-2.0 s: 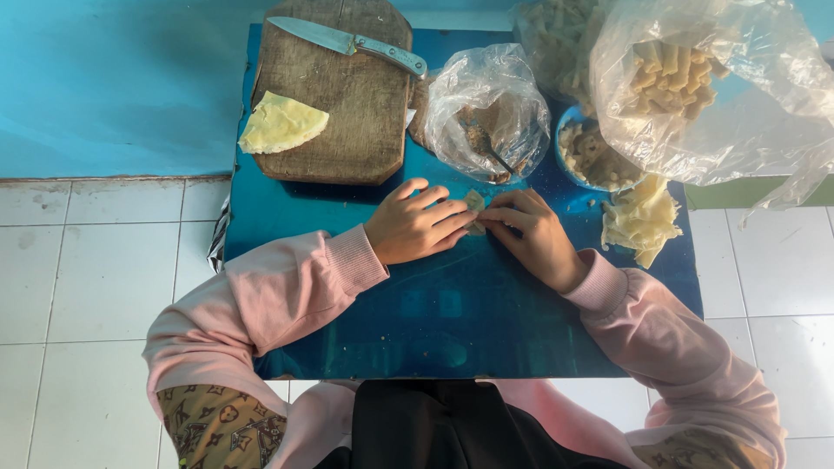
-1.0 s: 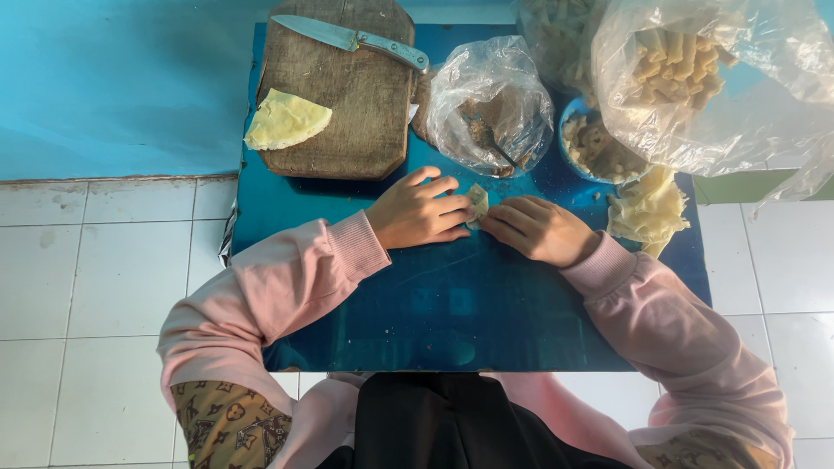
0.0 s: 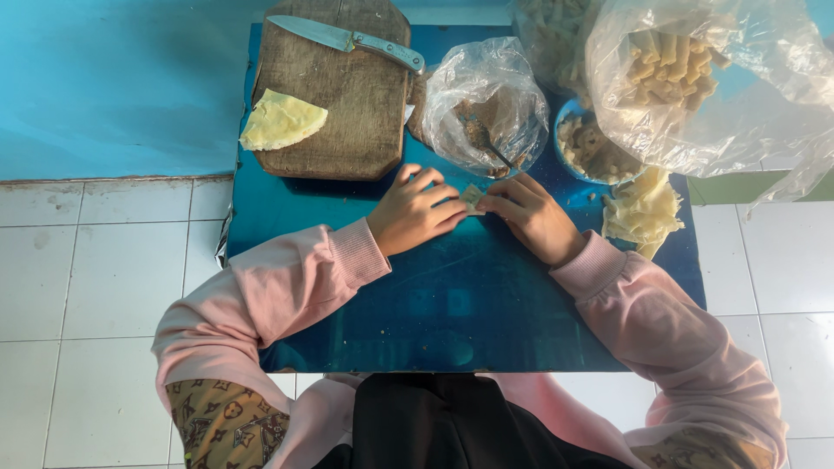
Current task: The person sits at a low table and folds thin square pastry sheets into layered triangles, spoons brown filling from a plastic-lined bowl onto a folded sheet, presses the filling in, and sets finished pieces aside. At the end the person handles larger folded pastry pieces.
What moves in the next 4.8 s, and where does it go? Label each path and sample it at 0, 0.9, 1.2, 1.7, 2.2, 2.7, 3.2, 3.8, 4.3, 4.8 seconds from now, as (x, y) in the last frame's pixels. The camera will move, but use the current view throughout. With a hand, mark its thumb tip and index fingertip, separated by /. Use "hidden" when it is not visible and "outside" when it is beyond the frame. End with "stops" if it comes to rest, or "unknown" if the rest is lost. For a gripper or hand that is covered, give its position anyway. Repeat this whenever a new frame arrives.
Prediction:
small filled pastry roll: (473, 201) (475, 200) (475, 201) (476, 202) (474, 203) (474, 195) (474, 192) (473, 187) (468, 179) (492, 171)
left hand: (462, 217)/(462, 207) (466, 212)/(460, 208) (463, 205)/(450, 202) (469, 203)/(464, 197) (470, 206)/(466, 202) (471, 198)/(460, 191) (465, 190)/(461, 188) (467, 195)/(463, 184) (448, 179)/(461, 158) (492, 227)/(489, 214)
right hand: (496, 215)/(482, 204) (490, 209)/(482, 203) (487, 201)/(486, 190) (486, 198)/(481, 193) (484, 211)/(481, 196) (486, 197)/(488, 187) (488, 196)/(479, 185) (487, 195)/(480, 182) (491, 191)/(477, 175) (503, 188)/(504, 171)

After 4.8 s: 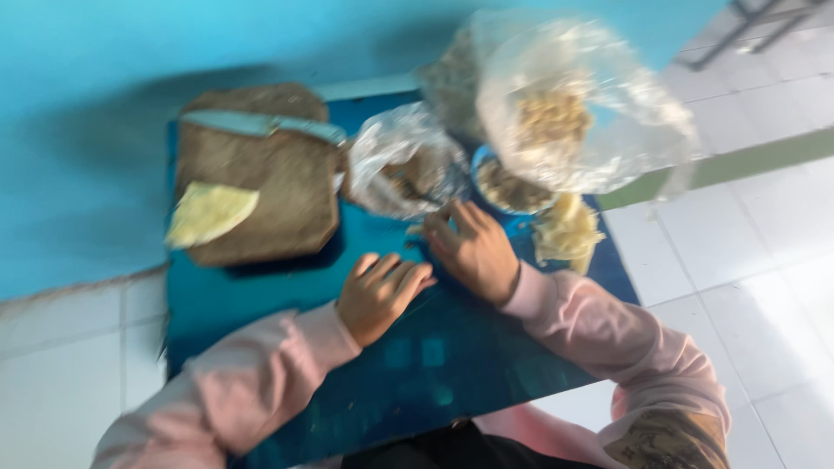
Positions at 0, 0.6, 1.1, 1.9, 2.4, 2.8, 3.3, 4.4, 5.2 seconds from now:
stack of yellow triangular pastry sheets: (211, 214) (211, 214) (211, 214) (189, 223) (191, 228) (310, 228) (405, 251) (399, 246) (401, 245)
left hand: (430, 281)/(424, 271) (444, 278)/(439, 265) (427, 290)/(421, 281) (384, 371)/(378, 355) (382, 377)/(377, 359) (377, 321)/(388, 328) (354, 238)/(389, 233) (386, 256)/(401, 239) (382, 262)/(398, 246)
right hand: (432, 243)/(429, 229) (575, 91)/(580, 87) (534, 114)/(528, 79) (119, 247)/(148, 209) (112, 266)/(123, 224) (265, 239)/(277, 222) (388, 248)/(383, 215) (393, 251)/(386, 240) (393, 270)/(384, 254)

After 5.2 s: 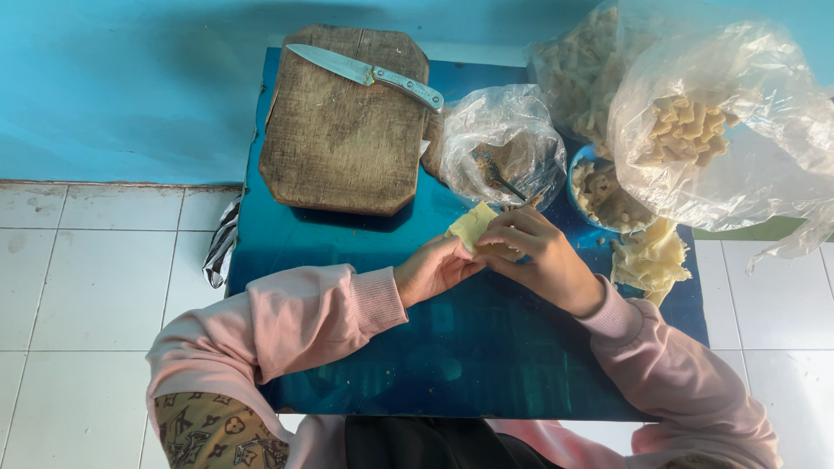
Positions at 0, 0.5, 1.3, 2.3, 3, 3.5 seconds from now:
stack of yellow triangular pastry sheets: (476, 231) (473, 230) (487, 240) (505, 261) (508, 260) (487, 249)
thin torn pastry sheet: hidden hidden (496, 217) (635, 292) (661, 279) (661, 279)
left hand: (467, 248)/(485, 235) (484, 258)/(495, 234) (474, 244)/(491, 233) (493, 261)/(522, 242) (476, 228)/(527, 230) (467, 232)/(504, 239)
right hand: (485, 263)/(481, 244) (486, 249)/(484, 234) (510, 224)/(512, 211) (665, 287)/(648, 269) (553, 298)/(554, 274) (502, 277)/(500, 260)

